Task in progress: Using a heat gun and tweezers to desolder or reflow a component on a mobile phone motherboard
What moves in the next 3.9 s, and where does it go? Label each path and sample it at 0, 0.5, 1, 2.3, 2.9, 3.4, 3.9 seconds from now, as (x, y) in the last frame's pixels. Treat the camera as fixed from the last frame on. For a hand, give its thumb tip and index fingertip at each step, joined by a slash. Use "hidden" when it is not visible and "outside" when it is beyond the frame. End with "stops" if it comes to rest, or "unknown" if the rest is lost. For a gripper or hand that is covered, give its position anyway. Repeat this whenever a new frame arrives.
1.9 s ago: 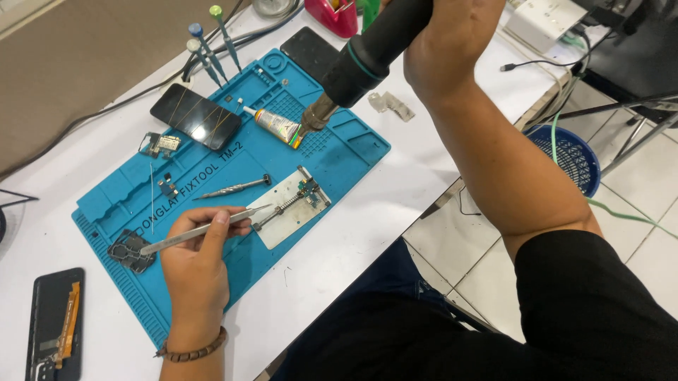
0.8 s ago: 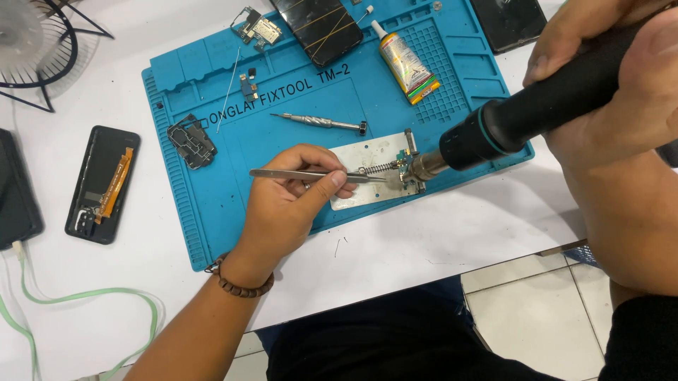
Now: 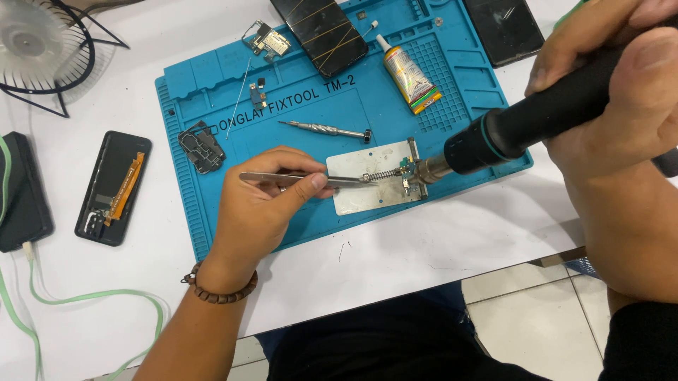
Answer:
black heat gun: (519, 125) (515, 133) (510, 138) stops
metal tweezers: (307, 181) (322, 181) (310, 166) (326, 198) stops
left hand: (323, 180)/(323, 170) (326, 186)/(329, 176) (291, 176)/(309, 160) (334, 196)/(329, 204) (334, 194)/(327, 202) stops
right hand: (660, 33)/(622, 18) (639, 50)/(614, 35) (639, 52)/(608, 42) (633, 66)/(610, 46) (628, 59)/(605, 53) (629, 58)/(608, 47) (627, 57)/(606, 42)

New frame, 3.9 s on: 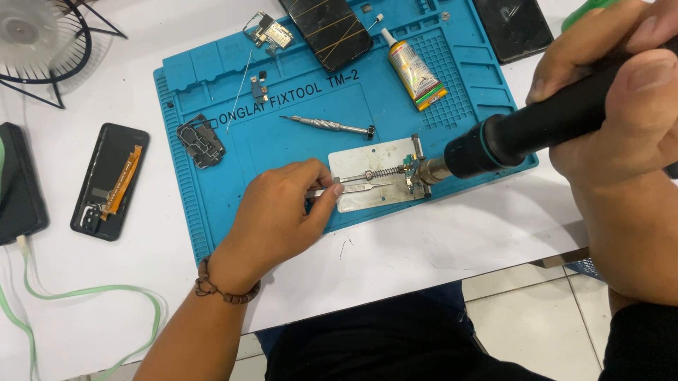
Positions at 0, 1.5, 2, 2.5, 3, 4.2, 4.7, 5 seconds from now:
black heat gun: (519, 134) (516, 135) (517, 133) (517, 132) (516, 134) (526, 122) (536, 115) (537, 115)
right hand: (648, 51)/(625, 36) (627, 49)/(589, 66) (638, 47)/(613, 55) (640, 47)/(612, 52) (638, 50)/(612, 45) (580, 77)/(564, 78) (579, 85)/(571, 82) (577, 86)/(571, 72)

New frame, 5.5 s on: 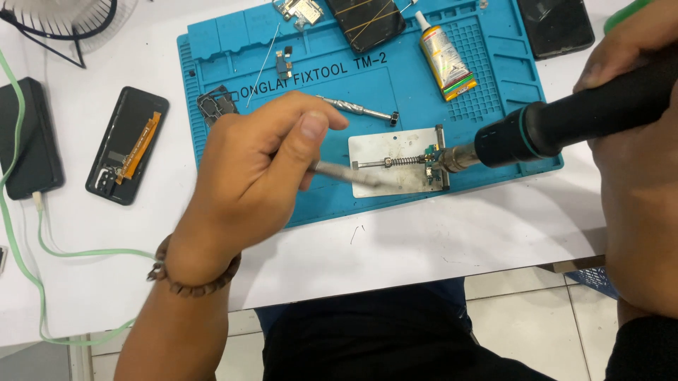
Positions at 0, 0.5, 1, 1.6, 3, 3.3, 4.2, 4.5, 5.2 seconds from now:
metal tweezers: (337, 173) (348, 177) (351, 175) stops
left hand: (315, 126)/(344, 136) (354, 176)/(340, 191) (365, 172)/(347, 182) (367, 177)/(344, 172) (368, 176)/(345, 172) (368, 176)/(346, 173) (371, 184)/(349, 177) stops
right hand: (656, 54)/(603, 74) (658, 47)/(588, 84) (651, 50)/(593, 84) (649, 55)/(599, 79) (669, 50)/(591, 83) stops

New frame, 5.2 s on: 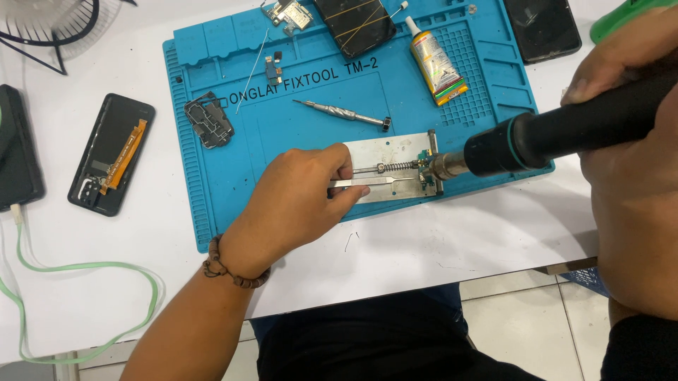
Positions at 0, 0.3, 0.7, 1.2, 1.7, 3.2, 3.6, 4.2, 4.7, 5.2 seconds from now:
right hand: (650, 60)/(591, 86) (634, 57)/(590, 88) (656, 56)/(590, 86) (670, 51)/(589, 86) (671, 55)/(589, 87) (674, 50)/(589, 86) (677, 57)/(591, 82) (636, 55)/(593, 80) (650, 59)/(592, 79) (665, 56)/(590, 83)

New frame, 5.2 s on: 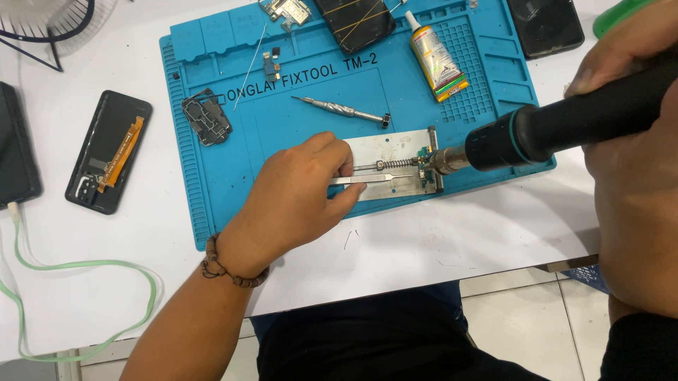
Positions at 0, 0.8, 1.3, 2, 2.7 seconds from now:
right hand: (669, 51)/(592, 79) (656, 46)/(590, 79) (668, 50)/(588, 84) (631, 49)/(592, 82) (623, 53)/(590, 79)

